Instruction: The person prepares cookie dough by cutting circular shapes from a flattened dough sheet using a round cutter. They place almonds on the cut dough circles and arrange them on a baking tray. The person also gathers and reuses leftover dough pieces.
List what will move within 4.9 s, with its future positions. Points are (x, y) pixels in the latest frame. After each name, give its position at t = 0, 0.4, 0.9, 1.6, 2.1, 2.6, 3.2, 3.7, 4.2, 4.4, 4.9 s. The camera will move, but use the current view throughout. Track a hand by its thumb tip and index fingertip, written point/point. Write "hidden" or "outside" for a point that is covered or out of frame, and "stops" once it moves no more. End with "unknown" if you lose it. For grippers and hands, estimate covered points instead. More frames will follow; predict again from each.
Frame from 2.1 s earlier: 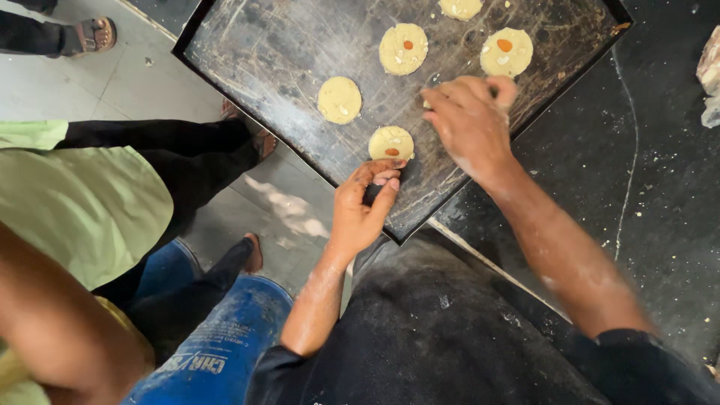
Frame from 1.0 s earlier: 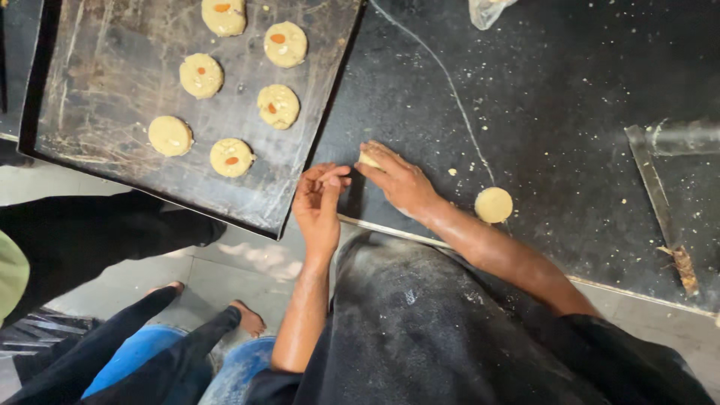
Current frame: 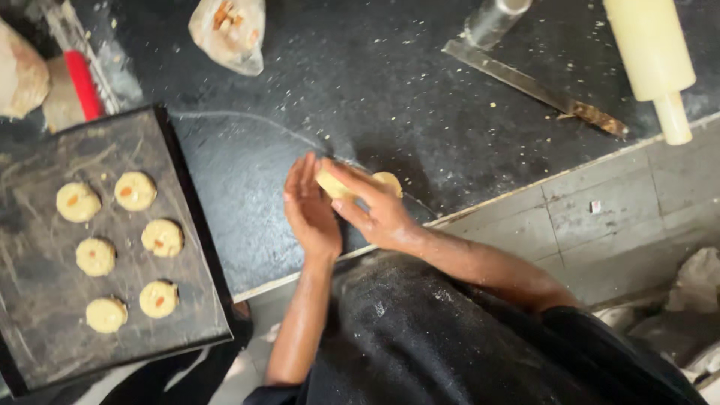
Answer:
leftover dough lump: (332, 183) (395, 180) (367, 177) (316, 219) (363, 163) (322, 143) (377, 191) (298, 200) (264, 229) (275, 231) (328, 175)
left hand: (287, 193)/(300, 164) (379, 154)/(397, 141) (304, 159)/(358, 131) (296, 176)/(317, 185) (259, 194)/(284, 173) (247, 227)/(265, 216) (265, 213)/(285, 202) (278, 169)/(296, 187) (224, 212)/(237, 159) (225, 217)/(237, 156) (205, 211)/(243, 153)
right hand: (341, 204)/(336, 167) (390, 183)/(383, 131) (362, 148)/(357, 161) (334, 184)/(328, 156) (348, 128)/(349, 148) (330, 146)/(321, 138) (384, 199)/(374, 187) (327, 174)/(319, 161) (243, 246)/(200, 188) (232, 209)/(200, 168) (318, 130)/(322, 167)

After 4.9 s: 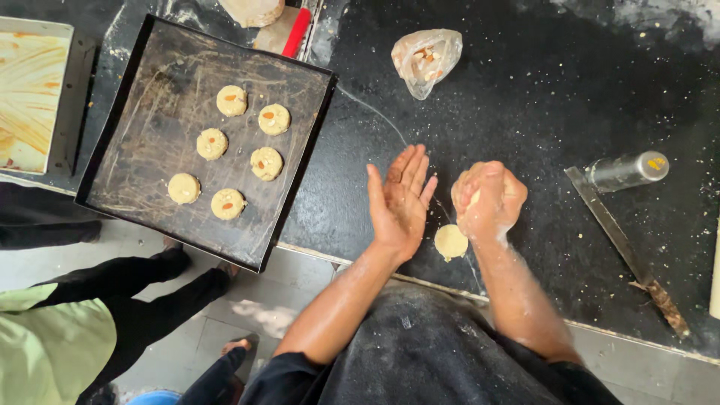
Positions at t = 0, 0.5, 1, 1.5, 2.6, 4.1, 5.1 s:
leftover dough lump: (475, 198) (396, 198) (413, 203) (436, 210) (334, 190) (239, 89) (212, 95)
round cut dough disc: (451, 241) (451, 241) (451, 241) hidden hidden hidden (480, 229)
left hand: (368, 166)/(414, 145) (387, 175)/(393, 193) (387, 169)/(414, 167) (415, 165)/(411, 121) (239, 162)/(281, 129) (137, 188)/(166, 157) (338, 204)/(344, 201)
right hand: (495, 163)/(473, 190) (454, 238)/(438, 184) (470, 167)/(465, 178) (428, 164)/(408, 122) (256, 173)/(251, 141) (185, 106)/(166, 87) (476, 257)/(469, 230)

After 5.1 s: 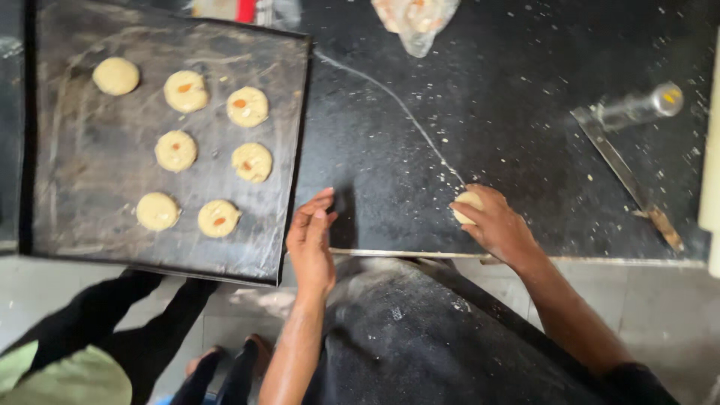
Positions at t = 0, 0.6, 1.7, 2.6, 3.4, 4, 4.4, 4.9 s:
round cut dough disc: (467, 207) (291, 147) (96, 179) stops
small plastic bag of almonds: (415, 23) (415, 23) outside outside outside (334, 26) stops
left hand: (321, 210)/(326, 205) (220, 253)/(225, 245) (212, 267)/(218, 255) (232, 274)/(237, 262) (244, 260)/(253, 249) (229, 247)/(228, 239) (204, 261)/(202, 258) (195, 273)/(193, 266)
right hand: (462, 232)/(453, 207) (297, 163)/(280, 139) outside outside outside (222, 244)/(211, 248) (106, 177)/(107, 174) (118, 170)/(105, 178)

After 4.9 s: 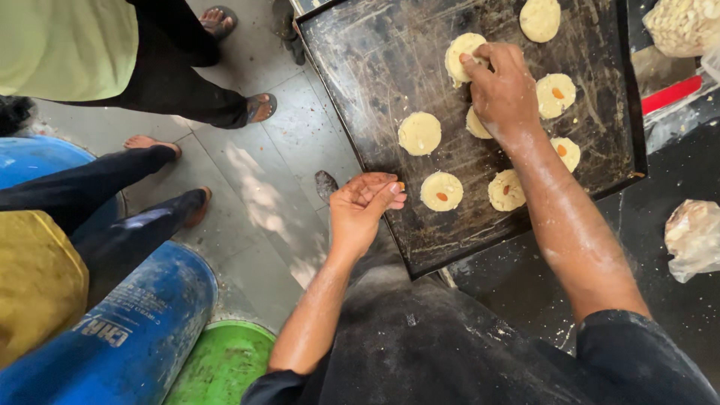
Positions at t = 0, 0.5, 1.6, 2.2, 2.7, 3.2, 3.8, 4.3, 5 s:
left hand: (392, 187)/(393, 178) (401, 198)/(397, 190) (378, 208)/(379, 202) (376, 218)/(379, 212) (372, 215)/(376, 209) (407, 210)/(413, 202) (405, 206)/(407, 202) (397, 204)/(398, 202) (417, 171)/(418, 167)
right hand: (475, 73)/(465, 65) (470, 73)/(463, 71) (427, 147)/(439, 148) outside unknown

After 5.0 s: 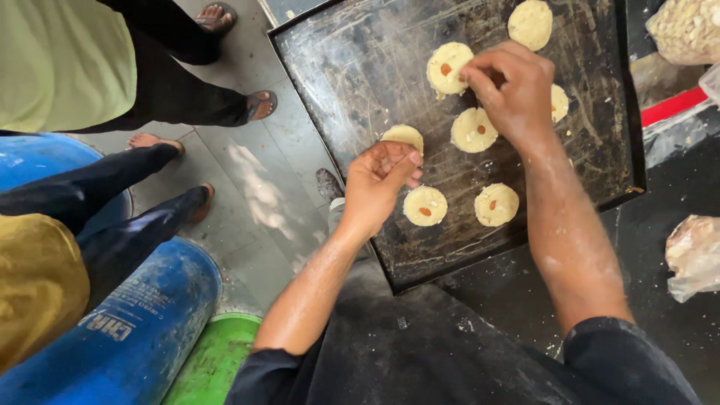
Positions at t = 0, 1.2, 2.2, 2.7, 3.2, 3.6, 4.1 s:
left hand: (414, 159)/(415, 154) (399, 204)/(403, 199) (379, 226)/(369, 210) (375, 226)/(366, 214) (442, 221)/(438, 205) (488, 192)/(486, 177) (483, 168)/(480, 152)
right hand: (467, 72)/(471, 70) (417, 196)/(417, 188) (414, 167)/(424, 164) (386, 230)/(389, 214) (457, 224)/(461, 216) (543, 169)/(547, 166) (624, 70)/(626, 68)

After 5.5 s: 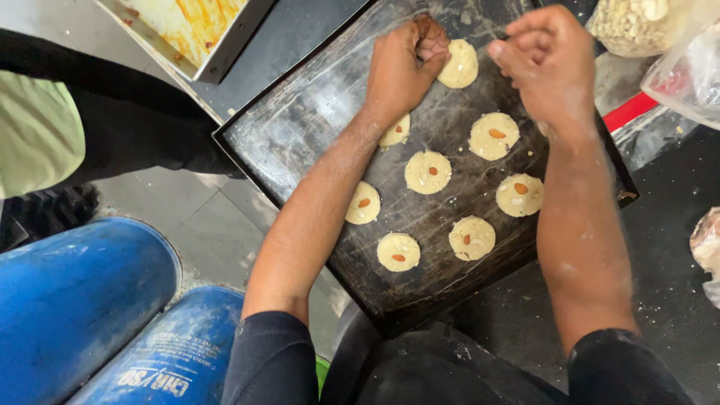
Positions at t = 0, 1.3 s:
left hand: (445, 53)/(440, 43) (343, 281)/(338, 279)
right hand: (493, 50)/(509, 34) (566, 276)/(574, 277)

